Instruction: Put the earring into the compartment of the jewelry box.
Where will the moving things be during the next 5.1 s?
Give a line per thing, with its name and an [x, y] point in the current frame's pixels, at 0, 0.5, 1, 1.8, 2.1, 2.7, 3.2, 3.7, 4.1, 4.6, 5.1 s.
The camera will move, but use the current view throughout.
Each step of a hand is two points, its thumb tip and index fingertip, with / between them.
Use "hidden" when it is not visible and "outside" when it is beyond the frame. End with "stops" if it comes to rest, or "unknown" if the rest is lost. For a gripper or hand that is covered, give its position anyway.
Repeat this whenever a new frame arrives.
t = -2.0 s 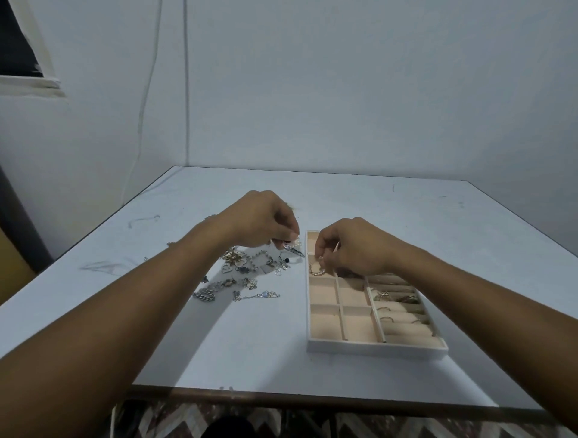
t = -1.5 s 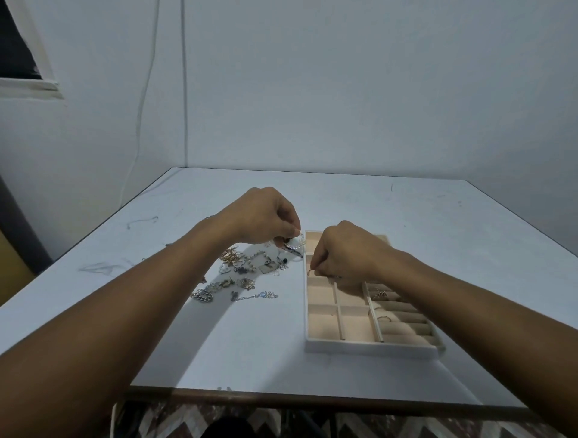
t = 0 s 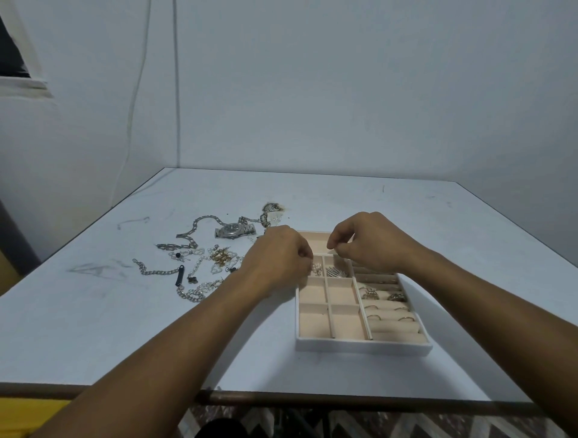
silver earring: hidden hidden hidden [220, 264] [244, 240] [334, 285] [340, 297] stops
silver earring: hidden hidden hidden hidden [203, 255] [222, 238] [303, 252] [323, 266] [348, 289] [349, 295] [346, 296]
left hand: [306, 260]/[312, 263] [213, 236]/[221, 234] [195, 250]/[200, 238] [194, 248]/[202, 247] [203, 251]/[204, 251] [227, 231]/[222, 229] [298, 250]/[300, 248] [320, 267]/[325, 264] [340, 278]/[348, 282] [340, 287]/[351, 291] [341, 282]/[348, 286]
right hand: [341, 245]/[327, 249] [262, 253]/[252, 243] [214, 268]/[207, 261] [219, 255]/[212, 253] [238, 241]/[243, 234] [332, 275]/[337, 274] [345, 284]/[340, 291] [345, 283]/[339, 289] [362, 268]/[359, 273] [363, 266]/[363, 271] [363, 264]/[364, 270]

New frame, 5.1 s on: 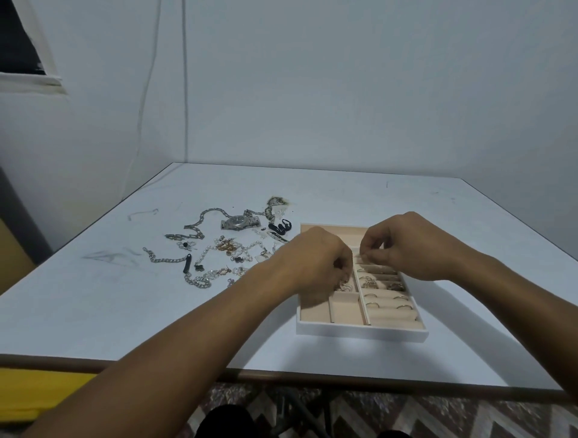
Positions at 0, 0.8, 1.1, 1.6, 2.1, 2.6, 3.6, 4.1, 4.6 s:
silver drop earring: hidden hidden hidden hidden [243, 245] [266, 238] [300, 234] [346, 266] [342, 281]
silver drop earring: hidden hidden hidden hidden hidden [238, 249] [266, 221] [328, 245] [332, 256]
left hand: [341, 272]/[348, 275] [195, 240]/[194, 237] [192, 242]/[192, 243] [193, 237]/[194, 239] [229, 237]/[232, 233] [240, 244]/[231, 240] [266, 213]/[258, 211] [330, 245]/[325, 243] [332, 253]/[331, 253]
right hand: [363, 254]/[364, 260] [255, 241]/[248, 239] [244, 243]/[240, 249] [231, 252]/[245, 252] [236, 239]/[247, 236] [261, 232]/[274, 233] [295, 225]/[308, 226] [354, 258]/[352, 262] [350, 270]/[345, 278]

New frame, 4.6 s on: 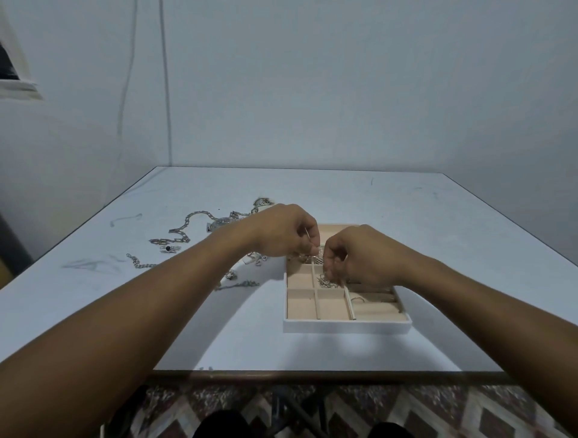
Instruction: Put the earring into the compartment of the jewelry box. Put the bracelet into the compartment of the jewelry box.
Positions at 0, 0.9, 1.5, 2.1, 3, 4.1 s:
silver drop earring: [317, 254] [333, 277] [333, 284] stops
dangling heart earring: [265, 254] [265, 254] [265, 254] [265, 254] [259, 248] [280, 238]
left hand: [317, 251]/[316, 251] [336, 272]/[338, 271] [331, 276]/[334, 277] [251, 234]/[254, 233] [237, 215]/[245, 209] [268, 208]/[292, 232]
right hand: [336, 267]/[330, 275] [342, 249]/[341, 257] [341, 248]/[339, 255] [284, 245]/[280, 237] [264, 230]/[258, 239] [275, 209]/[276, 212]

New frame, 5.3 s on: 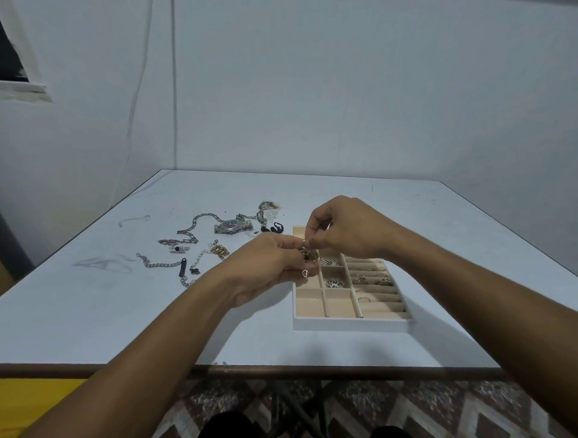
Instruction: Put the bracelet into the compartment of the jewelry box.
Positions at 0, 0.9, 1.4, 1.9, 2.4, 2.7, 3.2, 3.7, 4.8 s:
dangling heart earring: [305, 263] [305, 284] stops
pearl bracelet with black charm: [199, 261] [199, 261] [199, 261] [197, 262] [200, 255] [197, 234] [212, 226] [244, 226] [343, 268]
left hand: [306, 266]/[319, 258] [248, 227]/[255, 229] [185, 239]/[195, 241] [167, 242]/[180, 241] [178, 232]/[189, 232] [169, 196]/[198, 213] [187, 189]/[226, 211] [226, 193]/[263, 216] [361, 267]/[369, 272]
right hand: [306, 240]/[307, 243] [285, 256]/[284, 258] [239, 255]/[231, 261] [203, 253]/[191, 256] [207, 231]/[203, 240] [196, 213]/[197, 216] [207, 193]/[205, 196] [237, 190]/[237, 192] [343, 232]/[344, 237]

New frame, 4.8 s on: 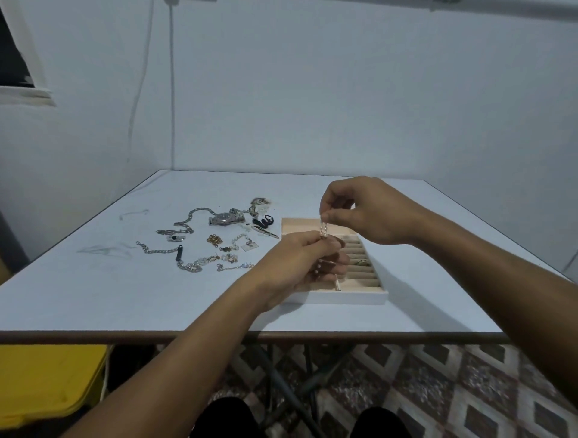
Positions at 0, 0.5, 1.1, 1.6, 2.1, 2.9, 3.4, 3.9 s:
pearl bracelet with black charm: [322, 246] [325, 254] [323, 287] stops
pearl bracelet with black charm: [235, 243] [235, 243] [235, 243] [235, 243] [235, 243] [236, 229] [256, 217] [277, 221]
left hand: [337, 244]/[345, 249] [339, 279]/[343, 262] [324, 283]/[338, 254] [298, 248]/[306, 237] [213, 227]/[222, 223] [227, 184]/[242, 205] [244, 189]/[271, 209] [263, 192]/[296, 217]
right hand: [321, 214]/[322, 217] [321, 230]/[323, 234] [324, 241]/[328, 244] [314, 226]/[315, 228] [243, 237]/[224, 231] [242, 217]/[244, 217] [257, 197]/[258, 198] [276, 195]/[276, 196]

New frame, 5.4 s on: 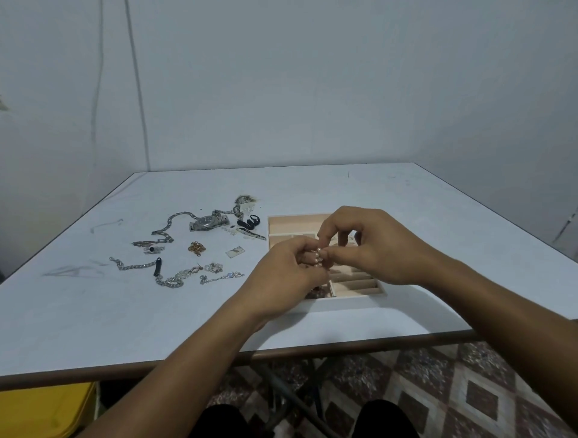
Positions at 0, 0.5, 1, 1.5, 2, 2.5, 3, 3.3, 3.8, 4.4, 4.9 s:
pearl bracelet with black charm: [319, 257] [313, 291] stops
gold chain bracelet: [196, 247] [196, 247] [196, 247] [196, 247] [194, 248] [198, 238] [200, 217] [198, 193] [224, 210] [262, 237] [271, 243]
left hand: [331, 274]/[337, 254] [316, 280]/[324, 248] [242, 245]/[245, 244] [178, 238]/[184, 236] [171, 231]/[179, 227] [172, 197]/[189, 209] [181, 194]/[209, 208] [190, 189]/[222, 205] [202, 184]/[240, 205] [264, 216]/[284, 234] [285, 265]/[295, 257]
right hand: [323, 251]/[321, 250] [327, 255]/[327, 251] [281, 250]/[277, 243] [210, 246]/[208, 237] [206, 244]/[201, 248] [203, 221]/[206, 226] [200, 190]/[200, 191] [199, 164]/[199, 167] [225, 189]/[225, 191] [261, 212]/[264, 212] [270, 228]/[276, 227]

